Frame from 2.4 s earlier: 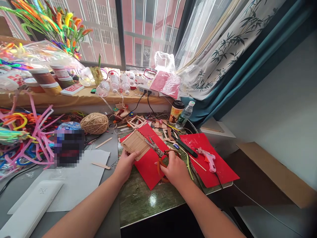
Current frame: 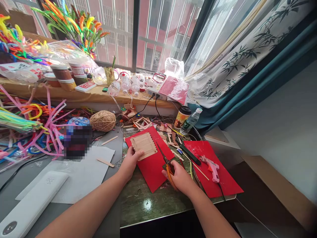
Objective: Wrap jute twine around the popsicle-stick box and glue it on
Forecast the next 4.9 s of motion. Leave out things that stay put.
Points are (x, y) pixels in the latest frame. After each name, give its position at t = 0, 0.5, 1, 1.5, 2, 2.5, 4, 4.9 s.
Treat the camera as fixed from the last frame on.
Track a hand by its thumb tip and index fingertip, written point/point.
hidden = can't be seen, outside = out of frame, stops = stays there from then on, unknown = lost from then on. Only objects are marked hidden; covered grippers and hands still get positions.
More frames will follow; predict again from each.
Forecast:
popsicle-stick box with red base: (144, 145) (138, 142) (143, 146) (145, 147) (146, 147) (146, 147) (145, 147) (152, 153)
orange-handled scissors: (166, 161) (169, 163) (166, 157) (165, 156) (165, 154) (164, 154) (168, 157) (167, 154)
left hand: (143, 149)/(141, 144) (141, 147)/(136, 141) (145, 150)/(139, 143) (147, 151)/(142, 145) (150, 153)/(144, 145) (150, 153)/(144, 146) (147, 151)/(143, 145) (155, 160)/(149, 148)
right hand: (163, 170)/(168, 170) (164, 177)/(171, 171) (162, 169)/(169, 160) (161, 167)/(168, 161) (161, 161)/(168, 160) (161, 162)/(167, 160) (165, 165)/(171, 165) (163, 162)/(168, 160)

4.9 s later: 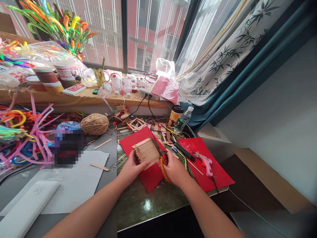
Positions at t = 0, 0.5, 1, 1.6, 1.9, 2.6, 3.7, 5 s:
popsicle-stick box with red base: (146, 153) (146, 153) (146, 152) (145, 151) (140, 148) (144, 151) stops
orange-handled scissors: (161, 153) (161, 153) (161, 153) (167, 160) (170, 162) (166, 160) (167, 160) (168, 162)
left hand: (150, 160)/(143, 149) (149, 160)/(143, 148) (149, 161)/(143, 148) (146, 160)/(141, 147) (141, 157)/(136, 145) (142, 160)/(138, 149) stops
right hand: (158, 161)/(163, 159) (159, 161)/(164, 160) (158, 161)/(165, 161) (162, 162)/(166, 166) (165, 170)/(171, 168) (162, 170)/(170, 169) (163, 167)/(172, 169) (164, 172)/(172, 172)

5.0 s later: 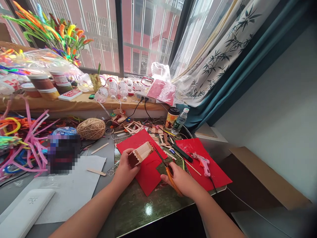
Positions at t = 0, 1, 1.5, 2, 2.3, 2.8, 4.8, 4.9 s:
popsicle-stick box with red base: (141, 153) (146, 158) (146, 158) (146, 158) (145, 158) (151, 167) hidden (136, 154)
orange-handled scissors: (165, 165) (163, 160) (164, 161) (165, 160) (169, 159) (170, 158) (154, 176) (154, 175)
left hand: (139, 163)/(135, 152) (139, 167)/(139, 154) (140, 167)/(139, 155) (140, 167)/(139, 155) (137, 166)/(139, 154) (141, 170)/(147, 163) unknown
right hand: (161, 175)/(169, 174) (159, 168)/(168, 169) (159, 168)/(169, 170) (162, 167)/(172, 171) (164, 167)/(167, 169) (166, 163)/(164, 164) (157, 186)/(146, 195) (157, 183)/(146, 194)

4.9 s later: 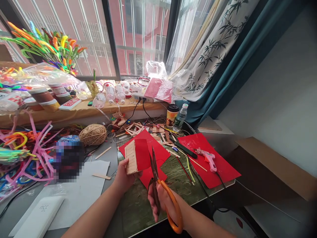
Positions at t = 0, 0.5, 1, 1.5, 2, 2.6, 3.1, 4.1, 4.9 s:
popsicle-stick box with red base: (137, 156) (134, 155) (133, 155) (133, 155) (133, 155) (133, 151) (135, 151) (136, 153) (137, 153)
orange-handled scissors: (156, 176) (153, 176) (153, 174) (153, 174) (155, 173) (166, 163) (164, 159) stops
left hand: (130, 158)/(137, 154) (127, 158)/(132, 153) (127, 157)/(133, 151) (126, 158)/(133, 152) (127, 157)/(133, 151) (133, 155)/(130, 149) (135, 154)/(132, 151) stops
right hand: (158, 184)/(150, 195) (152, 183)/(155, 191) (148, 185)/(155, 190) (147, 185)/(157, 191) (147, 185)/(158, 191) (160, 178)/(169, 172) (161, 172)/(170, 165) (161, 167)/(172, 167) (164, 166)/(173, 166)

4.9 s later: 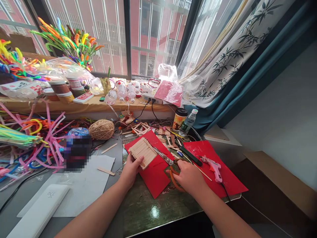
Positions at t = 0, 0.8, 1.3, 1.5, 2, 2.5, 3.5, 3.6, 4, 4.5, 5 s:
popsicle-stick box with red base: (143, 153) (142, 152) (141, 154) (137, 155) (142, 153) (147, 156) stops
orange-handled scissors: (169, 162) (174, 161) (176, 161) (178, 160) (173, 162) (168, 161) (166, 161) (166, 161) (167, 162) (167, 162) (172, 162)
left hand: (144, 155)/(140, 150) (142, 155)/(139, 149) (137, 151)/(144, 152) (135, 150)/(143, 153) (141, 154)/(139, 149) (148, 160)/(140, 153) (147, 158)/(141, 152) stops
right hand: (169, 169)/(178, 170) (173, 169)/(181, 172) (178, 164)/(173, 176) (172, 169)/(170, 173) (166, 182)/(169, 166) (162, 177)/(172, 163) (166, 171)/(174, 173) (166, 172)/(174, 173) (167, 172)/(175, 173) (168, 171)/(176, 172) (169, 171)/(177, 173)

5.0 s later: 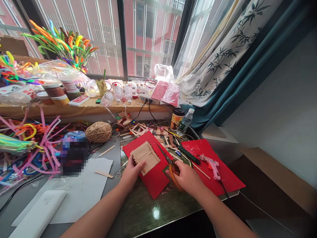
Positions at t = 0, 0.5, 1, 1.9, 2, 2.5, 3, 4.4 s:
popsicle-stick box with red base: (145, 157) (147, 159) (150, 161) (150, 162) (149, 162) (150, 162) (146, 159) (150, 165)
left hand: (144, 159)/(140, 153) (147, 161)/(142, 153) (151, 164)/(144, 156) (151, 165)/(145, 156) (150, 165)/(145, 156) (150, 165)/(145, 156) (144, 161)/(144, 154) (146, 168)/(150, 159)
right hand: (168, 171)/(175, 173) (163, 179)/(171, 173) (163, 169)/(169, 168) (163, 169)/(173, 170) (163, 169)/(173, 170) (169, 168)/(176, 168) (171, 164)/(175, 171) (152, 176)/(158, 156)

